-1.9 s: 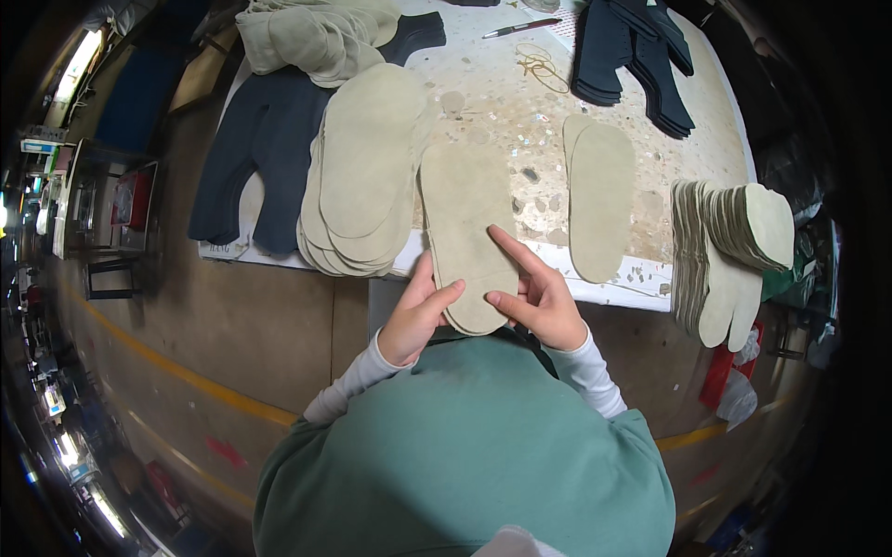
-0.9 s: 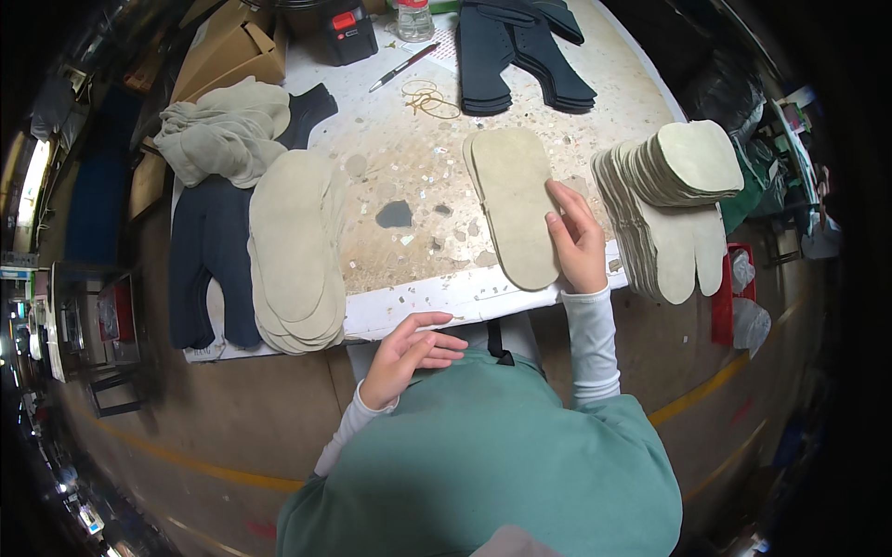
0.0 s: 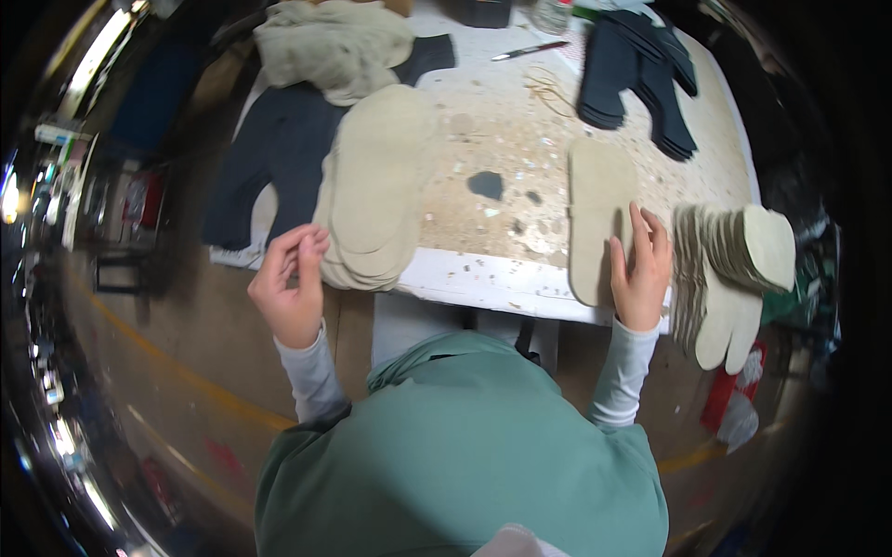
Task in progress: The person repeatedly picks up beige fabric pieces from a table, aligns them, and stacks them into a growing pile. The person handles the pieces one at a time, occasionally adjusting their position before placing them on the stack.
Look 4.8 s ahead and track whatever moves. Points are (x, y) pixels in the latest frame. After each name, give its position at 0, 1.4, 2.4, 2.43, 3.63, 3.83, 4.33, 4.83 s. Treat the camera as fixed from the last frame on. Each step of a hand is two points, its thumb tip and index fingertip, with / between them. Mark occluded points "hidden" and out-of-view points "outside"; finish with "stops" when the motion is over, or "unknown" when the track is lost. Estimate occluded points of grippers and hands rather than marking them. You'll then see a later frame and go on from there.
beige fabric insole piece: (379, 167) (467, 231) (548, 233) (549, 231) (545, 248) (621, 213) (614, 221) (604, 218)
left hand: (313, 239)/(319, 231) (466, 308)/(471, 296) (458, 303)/(450, 256) (458, 310)/(451, 262) (478, 318)/(491, 305) (472, 313)/(485, 304) (411, 293)/(429, 283) (348, 231)/(351, 213)
right hand: (615, 239)/(630, 203) (513, 257)/(513, 218) (562, 284)/(573, 233) (567, 284)/(569, 233) (568, 258)/(551, 213) (623, 234)/(629, 195) (626, 238)/(635, 202) (634, 199)/(644, 169)

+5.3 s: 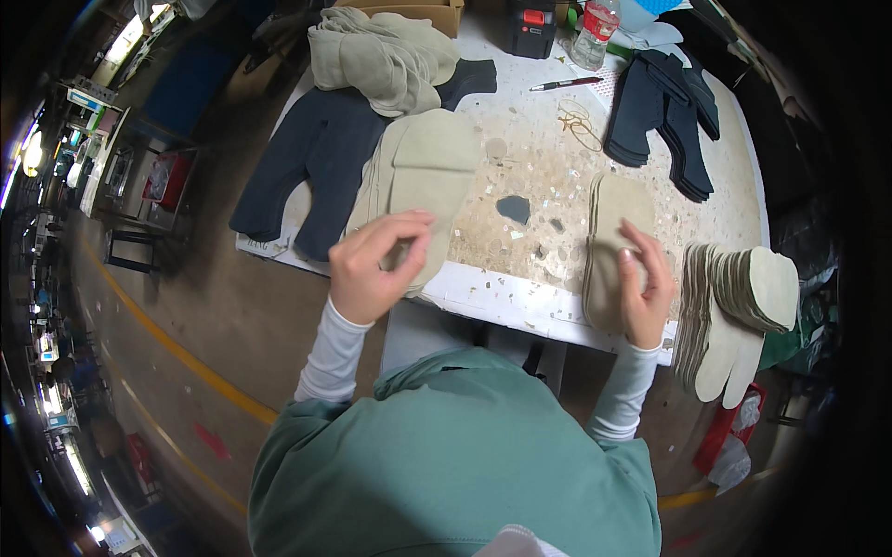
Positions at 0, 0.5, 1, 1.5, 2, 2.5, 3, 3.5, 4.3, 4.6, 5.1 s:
creased beige fabric insole piece: (432, 188) (503, 240) (486, 243) (507, 201) (507, 201) (486, 239) (458, 266) hidden hidden hidden hidden
beige fabric insole piece: hidden (415, 197) (417, 193) (455, 228) (554, 247) (556, 247) (493, 267) (488, 265) (496, 274) (539, 274) (625, 246)
left hand: (420, 238)/(423, 232) (508, 325)/(510, 314) (428, 280)/(428, 260) (472, 312)/(476, 303) (452, 325)/(464, 322) (463, 299)/(460, 256) (467, 311)/(473, 282) (472, 329)/(484, 321) (480, 336)/(497, 355) (511, 350)/(525, 355) (501, 336)/(516, 341)
right hand: (615, 254)/(621, 220) (530, 251)/(528, 223) (509, 249)/(511, 215) (498, 266)/(497, 214) (575, 283)/(581, 238) (573, 294)/(583, 251) (510, 321)/(517, 262) (487, 331)/(482, 284) (536, 283)/(541, 248) (553, 293)/(538, 245) (624, 261)/(643, 227)

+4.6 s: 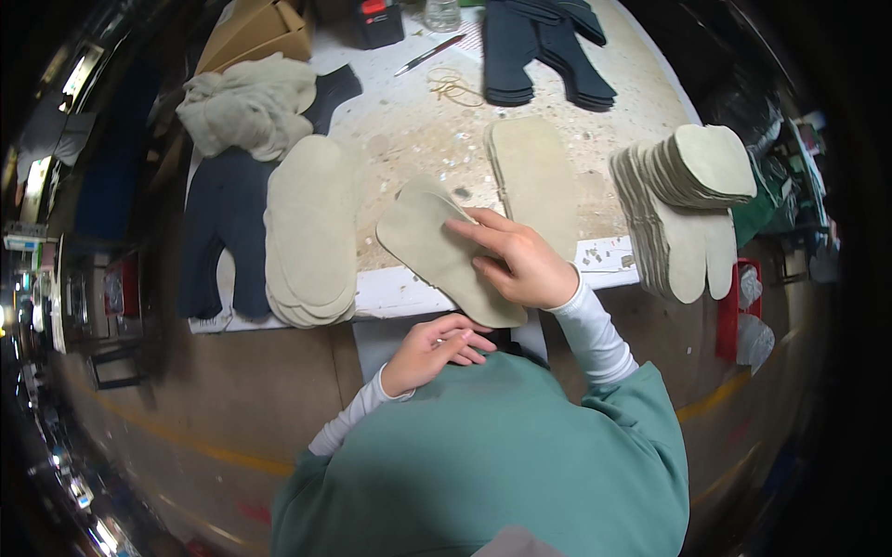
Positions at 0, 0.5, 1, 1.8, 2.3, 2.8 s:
beige fabric insole piece: (449, 251) (539, 184) (541, 192) (519, 183) stops
left hand: (468, 330)/(486, 328) (454, 320)/(473, 318) (526, 305)/(544, 266) (521, 330)/(543, 283) (348, 304)/(340, 274) (323, 270)/(284, 255)
right hand: (484, 260)/(449, 220) (550, 199)/(556, 158) (561, 228)/(561, 181) (516, 162)/(510, 124) (504, 212)/(499, 177) (516, 216)/(510, 179)

